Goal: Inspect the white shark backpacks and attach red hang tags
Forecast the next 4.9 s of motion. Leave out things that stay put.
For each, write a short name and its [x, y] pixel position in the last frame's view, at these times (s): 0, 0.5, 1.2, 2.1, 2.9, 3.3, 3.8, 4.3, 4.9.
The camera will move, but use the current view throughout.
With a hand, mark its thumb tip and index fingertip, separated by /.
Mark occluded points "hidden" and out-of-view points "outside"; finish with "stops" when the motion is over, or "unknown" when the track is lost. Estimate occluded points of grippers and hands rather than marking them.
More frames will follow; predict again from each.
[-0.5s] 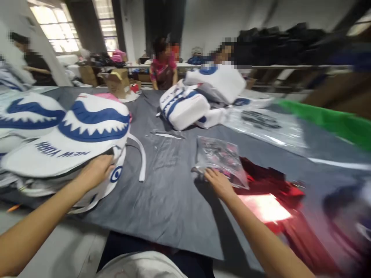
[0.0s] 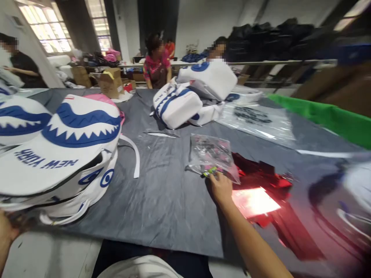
red hang tag with barcode card: hidden [263, 193] [266, 186] [113, 200] [114, 169] [101, 193] [103, 182] [108, 181] [110, 179]
right hand: [207, 176]/[204, 173] [270, 192]/[278, 189] [266, 194]/[260, 195] [130, 185]/[129, 175] [122, 159]/[126, 159] [107, 165]/[109, 167] [104, 170]/[109, 171] [109, 172]/[108, 175] [108, 174]/[110, 179]

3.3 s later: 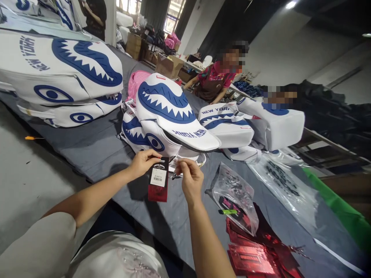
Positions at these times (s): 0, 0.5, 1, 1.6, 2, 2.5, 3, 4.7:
red hang tag with barcode card: [158, 179] [163, 171] [163, 173] [160, 171] [155, 169] [153, 167] [152, 162] [152, 155]
left hand: [160, 160]/[161, 159] [169, 165]/[169, 164] [166, 164]/[168, 166] [159, 164]/[161, 166] [160, 166]/[160, 172] [161, 164]/[161, 164] [163, 165]/[161, 166] unknown
right hand: [182, 162]/[179, 163] [174, 164]/[174, 165] [171, 165]/[167, 167] [167, 165]/[165, 170] [167, 164]/[165, 166] [168, 165]/[166, 167] [169, 167]/[169, 169] [185, 173]/[187, 171]

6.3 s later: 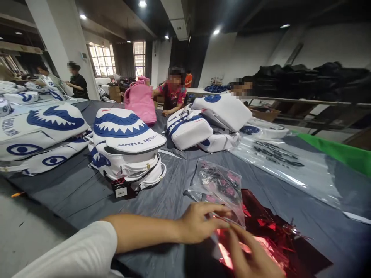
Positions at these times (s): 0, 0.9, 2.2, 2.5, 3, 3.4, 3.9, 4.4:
red hang tag with barcode card: [223, 229] [120, 214] [135, 209] [130, 211] [133, 185] [139, 201] [133, 203] [131, 196]
left hand: [231, 222]/[232, 211] [125, 193]/[130, 196] [136, 201]/[140, 195] [132, 199]/[139, 194] [122, 189]/[129, 190] [122, 205]/[126, 201] [127, 209]/[128, 211] [128, 211]/[136, 204]

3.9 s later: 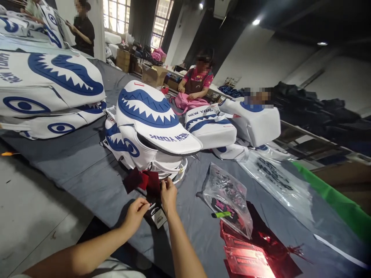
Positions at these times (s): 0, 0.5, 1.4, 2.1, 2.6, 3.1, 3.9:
red hang tag with barcode card: [155, 199] [152, 191] [150, 178] [156, 191] [155, 186] [142, 186] [152, 199]
left hand: [148, 204]/[148, 206] [147, 205]/[155, 200] [154, 195]/[158, 191] [161, 198]/[160, 199] [168, 196]/[169, 197] [155, 193]/[157, 192] [155, 186]/[158, 188]
right hand: [163, 180]/[162, 184] [164, 180]/[162, 184] [163, 185]/[162, 187] [159, 187]/[158, 189] unknown

